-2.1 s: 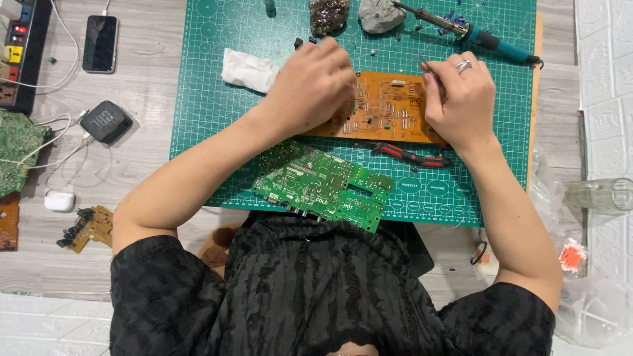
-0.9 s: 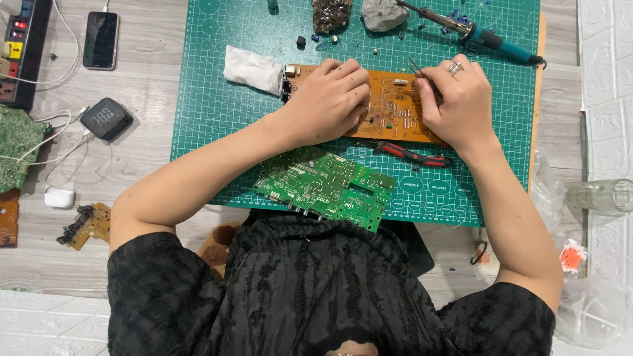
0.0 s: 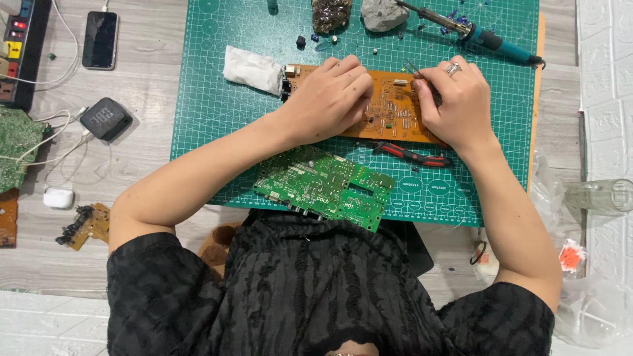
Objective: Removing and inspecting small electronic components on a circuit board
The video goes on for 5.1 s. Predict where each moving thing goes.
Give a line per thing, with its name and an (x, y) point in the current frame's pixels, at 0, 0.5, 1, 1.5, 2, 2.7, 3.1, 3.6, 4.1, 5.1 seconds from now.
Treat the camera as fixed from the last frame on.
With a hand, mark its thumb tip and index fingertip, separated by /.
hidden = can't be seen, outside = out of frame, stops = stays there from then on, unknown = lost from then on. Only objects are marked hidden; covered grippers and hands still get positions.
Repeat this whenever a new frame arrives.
left hand: (368, 94)/(360, 95) (369, 106)/(366, 106) (332, 59)/(343, 55) (335, 82)/(340, 81) (341, 83)/(337, 84) (342, 92)/(334, 91) (348, 94)/(341, 92) (346, 88)/(344, 85) (353, 94)/(342, 84) (311, 52)/(334, 46)
right hand: (418, 78)/(419, 79) (418, 80)/(419, 80) (417, 81)/(420, 81) (416, 81)/(419, 81) (418, 82)/(419, 82) (417, 82)/(419, 82) (417, 82)/(419, 83) (417, 83)/(419, 82) (417, 83)/(418, 83) (432, 77)/(427, 69)

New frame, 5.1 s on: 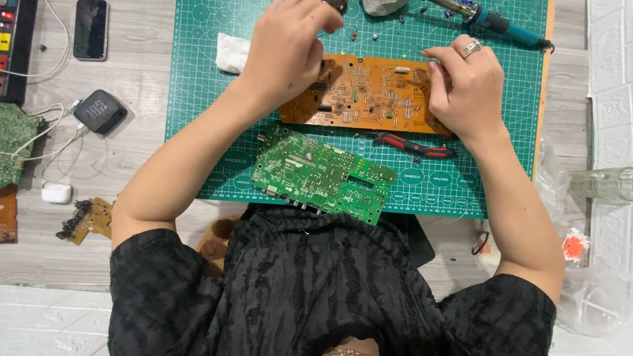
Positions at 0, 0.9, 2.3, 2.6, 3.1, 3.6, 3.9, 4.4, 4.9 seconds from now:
left hand: (306, 38)/(329, 31) (366, 137)/(374, 107) (380, 109)/(372, 108) (376, 98)/(370, 106) (378, 98)/(373, 101) (375, 107)/(369, 111) (377, 140)/(371, 105) (377, 131)/(369, 113) (378, 130)/(368, 117)

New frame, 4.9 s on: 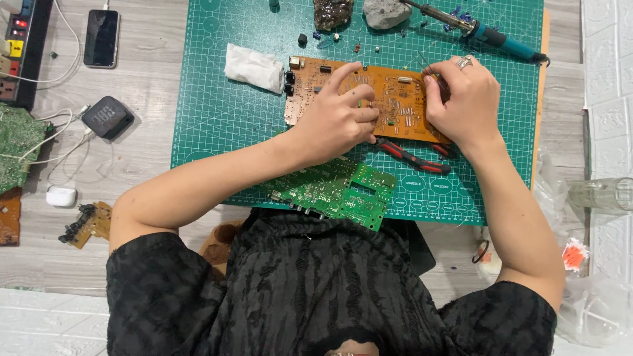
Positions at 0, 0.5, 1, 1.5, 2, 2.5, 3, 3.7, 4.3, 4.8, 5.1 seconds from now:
orange circuit board: (369, 100) (369, 99) (370, 98) (370, 99) (370, 100) (370, 100) (370, 98) (371, 85) (372, 94) (364, 108) (364, 109)
metal tweezers: (431, 70) (431, 72) (432, 74) (433, 75) (433, 76) (431, 75) (431, 73) (428, 71) (425, 71) (417, 78) (415, 76)
left hand: (380, 138)/(371, 127) (380, 137)/(371, 119) (377, 142)/(372, 118) (375, 138)/(378, 113) (380, 129)/(370, 118) (385, 118)/(374, 118) (383, 103)/(380, 106) (378, 93)/(371, 100) (389, 99)/(383, 103) (381, 120)/(370, 112) (377, 115)/(374, 112)
right hand: (430, 77)/(430, 76) (429, 77)/(430, 76) (429, 76)/(429, 76) (429, 76)/(428, 77) (428, 77)/(428, 77) (428, 77)/(427, 77) (429, 76)/(429, 76) (428, 75)/(430, 73) (426, 77)/(425, 76) (416, 80)/(411, 75) (416, 79)/(412, 76)

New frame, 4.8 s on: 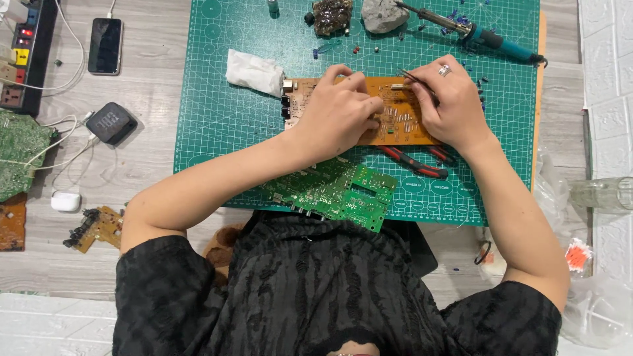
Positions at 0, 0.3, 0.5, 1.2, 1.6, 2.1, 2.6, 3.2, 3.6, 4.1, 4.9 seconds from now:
metal tweezers: (415, 80) (413, 78) (413, 80) (412, 77) (412, 78) (413, 80) (422, 76) (462, 69) (453, 98) (450, 99) (446, 95)
left hand: (380, 122)/(369, 114) (376, 118)/(373, 115) (382, 116)/(377, 122) (379, 147)/(388, 126) (378, 151)/(389, 124) (388, 130)/(389, 119) (382, 120)/(386, 115) (386, 120)/(387, 116) (389, 126)/(383, 119) (380, 124)/(384, 119) (381, 128)/(371, 133)
right hand: (414, 83)/(409, 77) (413, 82)/(410, 78) (412, 82)/(409, 79) (413, 82)/(410, 79) (412, 83)/(411, 79) (411, 84)/(411, 80) (419, 80)/(418, 76) (465, 78)/(455, 82) (442, 110)/(432, 107) (431, 108)/(431, 109) (427, 104)/(426, 101)

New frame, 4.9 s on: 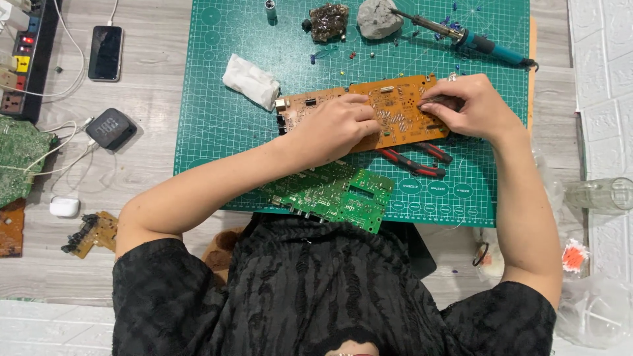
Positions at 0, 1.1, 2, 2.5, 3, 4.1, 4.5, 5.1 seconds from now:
right hand: (423, 108)/(422, 104) (422, 109)/(421, 100) (420, 110)/(421, 101) (418, 111)/(424, 105) (424, 112)/(425, 104) (448, 109)/(444, 108) (443, 106)/(443, 107) (415, 104)/(443, 106)

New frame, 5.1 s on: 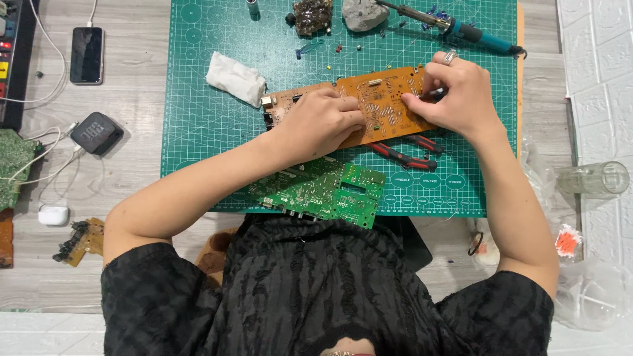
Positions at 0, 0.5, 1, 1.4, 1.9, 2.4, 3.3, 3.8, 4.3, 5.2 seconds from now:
metal tweezers: (431, 93) (430, 91) (429, 95) (444, 85) (430, 97) (430, 95) stops
right hand: (403, 96)/(431, 97) (409, 92)/(428, 99) (410, 95)/(424, 98) (426, 83)/(444, 94) (426, 98)/(419, 101) (427, 96)/(417, 98) (421, 97)/(416, 100) (422, 97)/(415, 100) (418, 93)/(414, 96) (418, 92)/(416, 97)

